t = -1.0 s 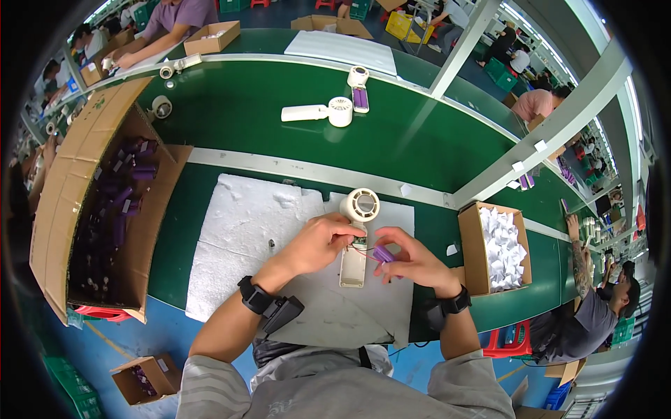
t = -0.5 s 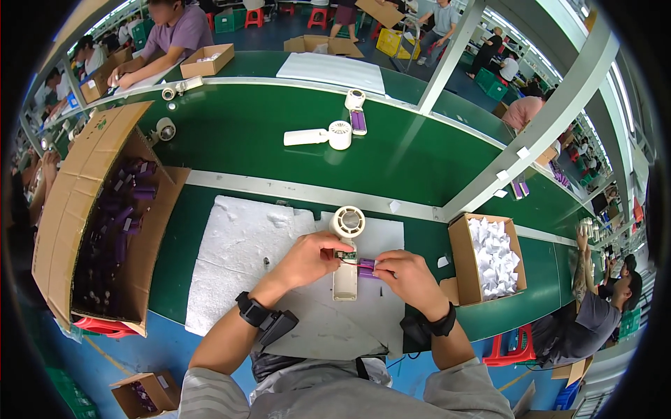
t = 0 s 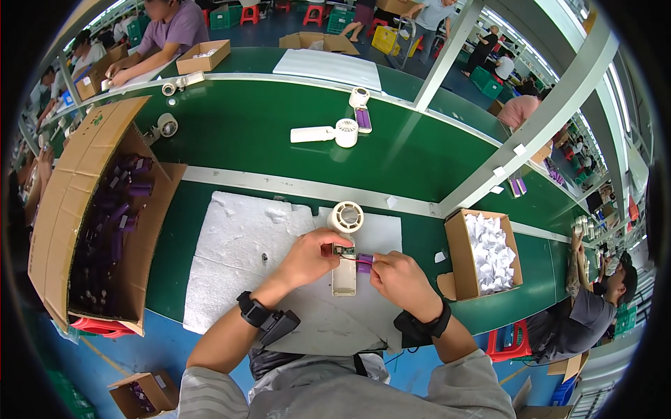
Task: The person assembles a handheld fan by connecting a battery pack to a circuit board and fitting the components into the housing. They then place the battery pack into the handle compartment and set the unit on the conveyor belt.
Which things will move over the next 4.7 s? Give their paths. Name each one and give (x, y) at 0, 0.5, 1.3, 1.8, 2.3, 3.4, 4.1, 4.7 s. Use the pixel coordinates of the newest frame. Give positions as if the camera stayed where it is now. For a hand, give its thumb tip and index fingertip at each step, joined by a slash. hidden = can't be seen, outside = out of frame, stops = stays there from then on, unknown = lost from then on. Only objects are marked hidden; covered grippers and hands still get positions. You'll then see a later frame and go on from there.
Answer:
purple battery pack: (368, 264) (369, 263) (372, 263) (376, 263) (376, 265) (347, 288) (347, 278) (349, 278)
right hand: (376, 272)/(379, 270) (377, 274)/(384, 273) (379, 270)/(382, 267) (459, 238)/(461, 241) (368, 271)/(367, 251) (350, 309)/(344, 269) (349, 301)/(347, 269) (350, 294)/(352, 270)

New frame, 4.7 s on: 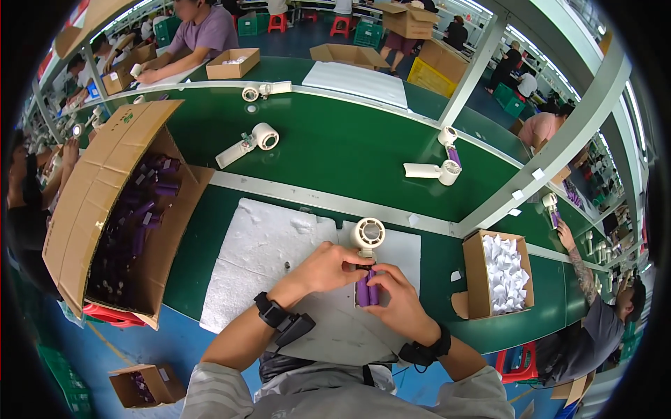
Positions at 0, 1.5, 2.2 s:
right hand: (366, 306)/(370, 283) (375, 306)/(383, 284) (371, 309)/(372, 268)

